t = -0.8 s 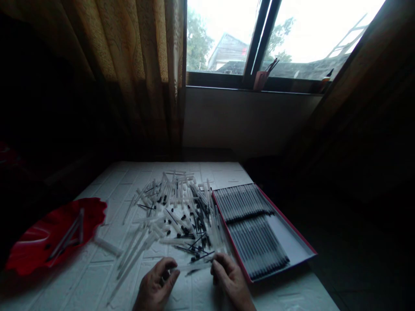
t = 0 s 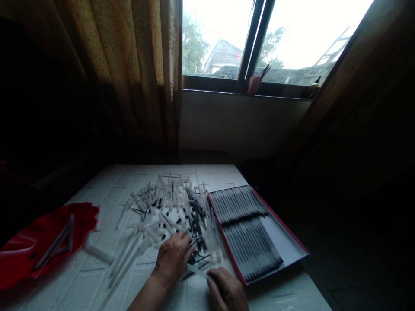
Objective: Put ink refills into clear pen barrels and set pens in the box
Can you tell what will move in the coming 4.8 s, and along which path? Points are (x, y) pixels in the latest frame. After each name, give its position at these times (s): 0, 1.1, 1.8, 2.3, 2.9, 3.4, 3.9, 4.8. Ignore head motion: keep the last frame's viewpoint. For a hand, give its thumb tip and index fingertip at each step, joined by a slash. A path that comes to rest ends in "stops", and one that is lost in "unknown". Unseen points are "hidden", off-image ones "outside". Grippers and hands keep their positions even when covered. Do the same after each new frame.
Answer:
clear pen barrel: (200, 273) (203, 272) (206, 275) (169, 267) (177, 271) (182, 276) (182, 281) (184, 283)
black ink refill: (193, 244) (176, 245) (191, 264) hidden hidden hidden hidden hidden
black pen tip: hidden hidden hidden hidden (201, 244) (198, 268) (193, 273) (192, 278)
left hand: (190, 248)/(191, 246) (181, 244)/(179, 249) (191, 283)/(194, 264) (169, 276)/(174, 268) (172, 283)/(177, 268) (175, 287)/(181, 273) (176, 289)/(182, 275) (176, 290)/(183, 280)
right hand: (210, 279)/(205, 277) (212, 281)/(206, 274) (214, 282)/(206, 276) (207, 265)/(200, 261) (207, 248)/(204, 249) (199, 274)/(194, 274) (197, 280)/(191, 279) (194, 273)/(195, 292)

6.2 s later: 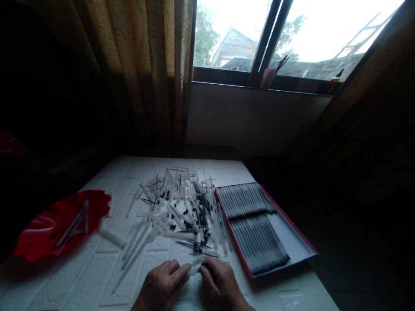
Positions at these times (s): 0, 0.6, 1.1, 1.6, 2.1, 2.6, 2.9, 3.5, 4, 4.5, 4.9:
clear pen barrel: (193, 270) (193, 269) (193, 269) (193, 263) (194, 272) (202, 253) (204, 253) (205, 249) (200, 254) (200, 255) (194, 271)
small black end plug: hidden hidden hidden hidden hidden hidden hidden (170, 219) (179, 235) (183, 242) hidden
left hand: (186, 277)/(192, 267) (186, 276)/(191, 267) (186, 276)/(191, 266) (183, 271)/(186, 260) (186, 275)/(188, 270) (159, 235)/(163, 234) (157, 230)/(161, 229) (170, 226)/(173, 221) (181, 238)/(181, 235) (186, 242)/(185, 240) (182, 273)/(184, 276)
right hand: (202, 267)/(201, 276) (203, 269)/(199, 274) (204, 271)/(200, 272) (209, 260)/(206, 267) (203, 272)/(199, 256) (213, 264)/(207, 257) (213, 264)/(208, 256) (215, 264)/(209, 257) (213, 267)/(206, 260) (212, 268)/(205, 263) (209, 278)/(206, 278)

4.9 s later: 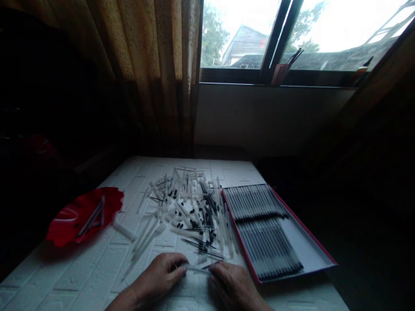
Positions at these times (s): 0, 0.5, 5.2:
left hand: (187, 270)/(188, 273) (187, 276)/(188, 282) (201, 242)/(205, 246)
right hand: (213, 278)/(210, 278) (211, 280)/(212, 286) (233, 276)/(231, 262)

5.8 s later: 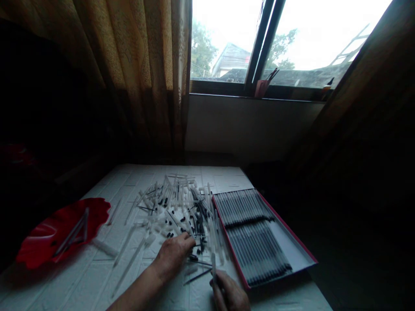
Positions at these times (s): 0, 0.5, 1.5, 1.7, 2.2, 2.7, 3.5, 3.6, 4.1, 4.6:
clear pen barrel: (214, 270) (201, 281) (202, 284) (205, 281) (204, 277) (202, 277) (196, 278) stops
black pen tip: hidden hidden hidden hidden (189, 247) (184, 262) (181, 268) hidden hidden hidden
left hand: (190, 247)/(195, 250) (183, 243)/(181, 244) (182, 270)/(185, 255) (183, 255)/(188, 252) (189, 251)/(193, 249) (183, 262)/(185, 259) (181, 269)/(184, 265) (182, 271)/(184, 267) (179, 273)/(179, 273) (178, 274)/(178, 272)
right hand: (216, 287)/(211, 274) (207, 292)/(199, 282) (208, 292)/(200, 283) (211, 292)/(203, 280) (212, 289)/(204, 276) (212, 289)/(204, 273) (210, 291)/(201, 275) (210, 292)/(200, 275) (208, 286)/(203, 284) (206, 287)/(205, 286)

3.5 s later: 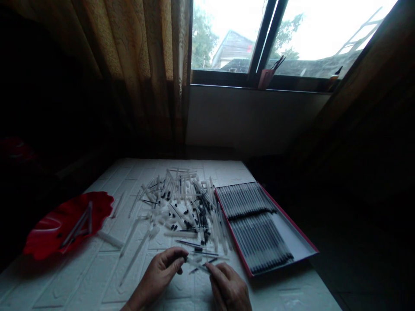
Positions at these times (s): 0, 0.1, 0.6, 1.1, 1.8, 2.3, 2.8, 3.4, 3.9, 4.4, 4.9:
clear pen barrel: (200, 267) (201, 268) (199, 268) (199, 269) (198, 269) (198, 269) (198, 268) (203, 267) (216, 266) (220, 272) (203, 273)
clear pen cap: hidden hidden hidden hidden hidden hidden hidden hidden hidden (192, 256) (189, 265)
left hand: (186, 259)/(188, 255) (187, 261)/(188, 257) (184, 263)/(184, 262) (183, 263)/(183, 262) (182, 264)/(182, 261) (182, 263)/(181, 261) (181, 265)/(181, 263) (186, 264)/(184, 267) (195, 272)/(198, 265) (194, 258)/(197, 256) (191, 265)/(191, 263)
right hand: (215, 279)/(205, 264) (215, 280)/(205, 264) (212, 274)/(207, 272) (211, 275)/(209, 274) (212, 276)/(209, 268) (213, 274)/(209, 277) (214, 268)/(214, 279) (219, 263)/(216, 270) (236, 254)/(229, 258) (222, 265)/(214, 258) (207, 278)/(200, 272)

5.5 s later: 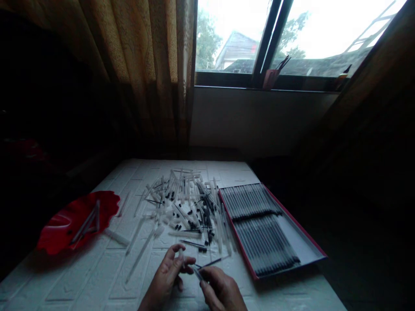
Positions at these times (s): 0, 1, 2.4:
clear pen barrel: (200, 276) (195, 281) (271, 241)
clear pen cap: (181, 255) (185, 277) (267, 220)
left hand: (183, 254)/(184, 248) (188, 279)/(188, 278) (181, 269)/(185, 265)
right hand: (202, 284)/(196, 277) (203, 290)/(196, 284) (268, 233)/(263, 226)

